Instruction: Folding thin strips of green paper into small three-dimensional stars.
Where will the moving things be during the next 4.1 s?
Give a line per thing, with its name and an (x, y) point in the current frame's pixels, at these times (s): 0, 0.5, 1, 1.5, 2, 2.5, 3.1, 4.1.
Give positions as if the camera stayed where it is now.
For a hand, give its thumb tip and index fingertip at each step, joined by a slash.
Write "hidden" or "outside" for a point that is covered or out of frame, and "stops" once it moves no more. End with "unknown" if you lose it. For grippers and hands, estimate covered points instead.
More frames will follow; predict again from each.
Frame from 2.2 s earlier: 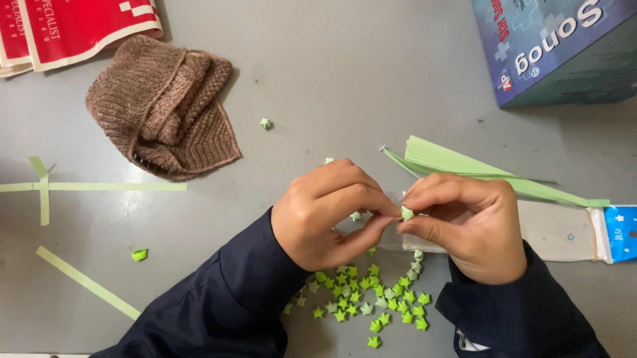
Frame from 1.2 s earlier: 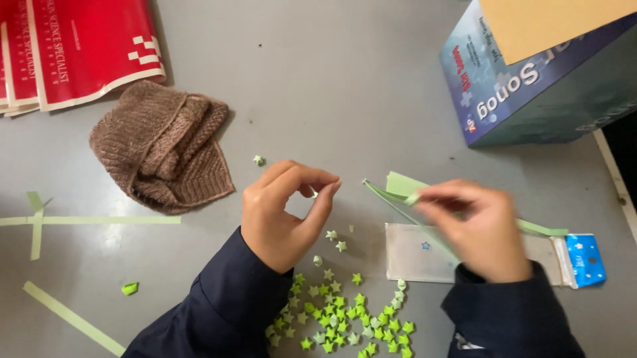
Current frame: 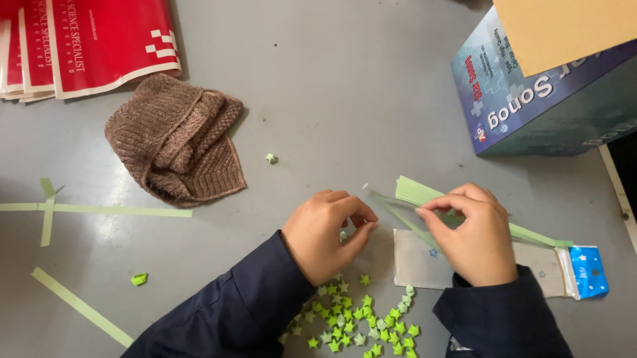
pale green paper star: (272, 158) (272, 158) (272, 158) (272, 158) hidden hidden (269, 162) (312, 199)
green paper strips joined at the tip: (416, 217) (384, 204) (371, 203) (368, 193) (288, 180) (313, 124) (288, 125) (288, 125)
pair of green paper strips: hidden hidden hidden (439, 213) (507, 177) (459, 192) (452, 206) (388, 240)
left hand: (369, 225)/(371, 226) (368, 197)/(359, 192) (360, 189)/(365, 190) (327, 174)/(336, 168) (243, 110)/(239, 111) (262, 134)/(227, 127) (274, 168)/(274, 156) (392, 244)/(403, 233)
right hand: (423, 210)/(425, 211) (401, 220)/(402, 222) (384, 226)/(382, 219) (419, 204)/(415, 210) (509, 177)/(499, 185) (456, 197)/(456, 188) (451, 219)/(453, 208) (386, 246)/(380, 255)

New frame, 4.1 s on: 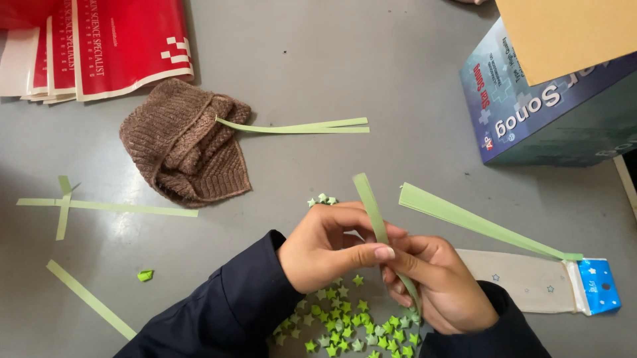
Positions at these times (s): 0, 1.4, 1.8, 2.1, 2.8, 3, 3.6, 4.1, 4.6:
pair of green paper strips: (385, 246) (376, 238) (386, 223) (424, 195) (385, 188) stops
single green paper strip: (384, 244) (373, 229) (375, 210) (360, 206) (338, 192) (360, 187) (320, 171) (334, 199) (378, 213)
left hand: (389, 250)/(402, 239) (360, 204)/(353, 197) (363, 208)/(358, 181) (358, 202)/(357, 185) (318, 176)/(325, 156) (327, 177)/(339, 150) (368, 209)/(361, 217) (376, 217)/(370, 234) (375, 216)/(372, 243)
right hand: (387, 252)/(381, 261) (374, 256)/(372, 246) (395, 247)/(390, 233) (427, 219)/(436, 207) (390, 242)/(383, 240) (394, 242)/(392, 247) (387, 267)/(374, 225) (407, 223)/(390, 220) (411, 227)/(399, 252)

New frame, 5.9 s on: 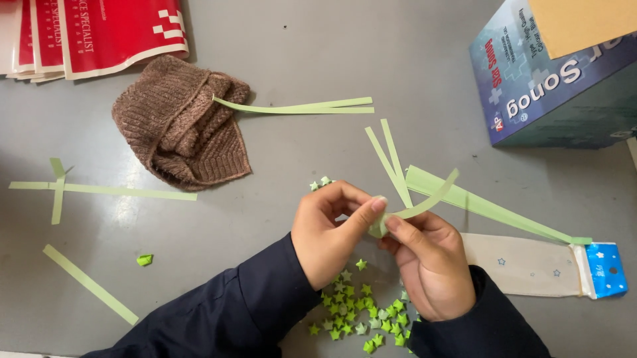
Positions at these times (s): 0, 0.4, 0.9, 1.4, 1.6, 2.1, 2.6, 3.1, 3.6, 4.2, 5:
single green paper strip: (410, 212) (417, 211) (426, 210) (437, 209) (445, 204) (439, 204) (438, 199) (431, 203) (427, 204) (404, 203) (384, 191)
left hand: (384, 202)/(377, 212) (382, 200)/(374, 207) (393, 214)/(386, 217) (392, 214)/(381, 237) (390, 216)/(382, 238) (393, 227)/(388, 236) (390, 225)/(385, 231) (385, 228)/(376, 233) (377, 243)/(372, 246) (384, 241)/(378, 244) (379, 218)/(369, 224)
right hand: (395, 221)/(396, 224) (394, 220)/(394, 221) (399, 222)/(398, 220) (400, 226)/(406, 218) (399, 227)/(406, 218) (403, 223)/(406, 219) (399, 226)/(404, 222) (392, 228)/(399, 230) (386, 232)/(396, 230) (396, 231)/(403, 221) (393, 233)/(393, 229)

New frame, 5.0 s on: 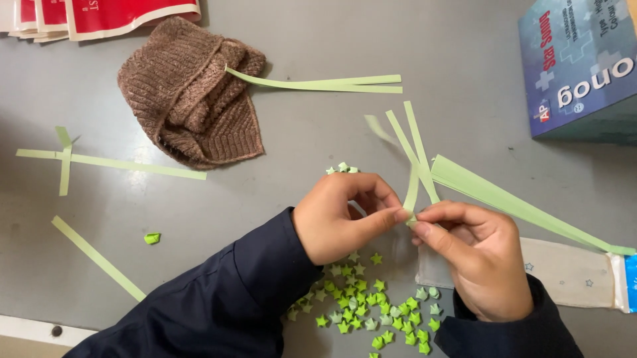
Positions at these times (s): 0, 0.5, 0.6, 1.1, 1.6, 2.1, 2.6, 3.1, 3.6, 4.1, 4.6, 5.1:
single green paper strip: (413, 182) (407, 175) (407, 175) (411, 172) (416, 175) (408, 171) (413, 173) (409, 171) (407, 170) (411, 173) (407, 170) (405, 168)
left hand: (407, 213)/(394, 217) (405, 203)/(395, 212) (404, 202)/(394, 212) (399, 222)/(403, 197) (393, 223)/(405, 199) (404, 199)/(399, 211) (410, 206)/(402, 216) (406, 202)/(403, 214) (405, 206)/(403, 215) (410, 215)/(410, 220) (404, 203)/(403, 214) (404, 200)/(400, 211)
right hand: (418, 228)/(419, 223) (409, 232)/(409, 223) (408, 231)/(406, 224) (411, 222)/(410, 212) (411, 224)/(410, 214) (407, 229)/(405, 221) (411, 224)/(412, 214) (410, 228)/(408, 220) (424, 226)/(424, 206) (421, 230)/(420, 208) (412, 223)/(412, 212) (408, 224)/(407, 216)

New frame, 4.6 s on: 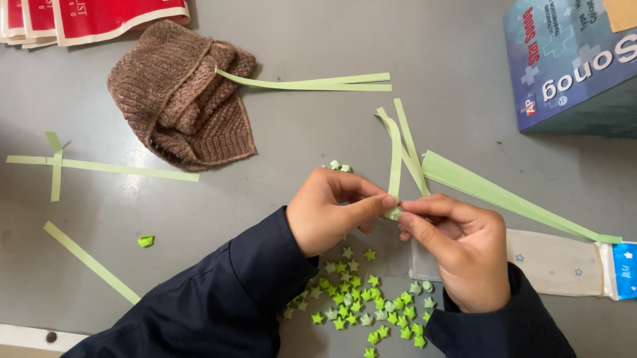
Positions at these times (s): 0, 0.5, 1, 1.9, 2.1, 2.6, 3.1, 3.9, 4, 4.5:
single green paper strip: (395, 167) (393, 166) (396, 167) (394, 167) (397, 169) (397, 168) (400, 169) (404, 171) (418, 187) (568, 249)
left hand: (393, 200)/(393, 211) (392, 197)/(389, 208) (382, 217)/(395, 201) (390, 197)/(386, 209) (396, 210)/(390, 214) (395, 206)/(393, 210) (401, 207)/(393, 213) (405, 213)/(401, 222) (414, 229)/(415, 234) (542, 289)/(549, 286)
right hand: (401, 220)/(401, 208) (398, 220)/(396, 213) (399, 219)/(395, 211) (395, 223)/(392, 219) (399, 218)/(393, 213) (409, 224)/(403, 201) (412, 222)/(407, 204) (408, 224)/(410, 206) (423, 240)/(425, 223) (568, 285)/(570, 284)

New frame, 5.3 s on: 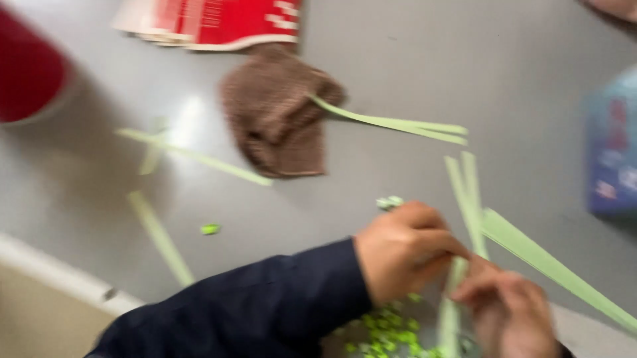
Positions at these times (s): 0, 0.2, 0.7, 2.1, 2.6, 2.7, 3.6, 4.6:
single green paper strip: (451, 303) (409, 301) (420, 286) (435, 272) (430, 279) (430, 280) (442, 258) (439, 314)
left hand: (456, 254)/(468, 255) (422, 242)/(426, 236) (406, 237)/(411, 237) (395, 236)/(400, 224) (393, 227)/(400, 224) (395, 227)/(399, 222) (396, 228)/(404, 231) (400, 233)/(413, 229)
right hand: (505, 279)/(462, 299) (420, 259)/(429, 270) (411, 248)/(415, 237) (401, 234)/(404, 227) (406, 232)/(406, 226) (406, 233)/(406, 226) (403, 236)/(411, 233) (408, 232)/(420, 229)

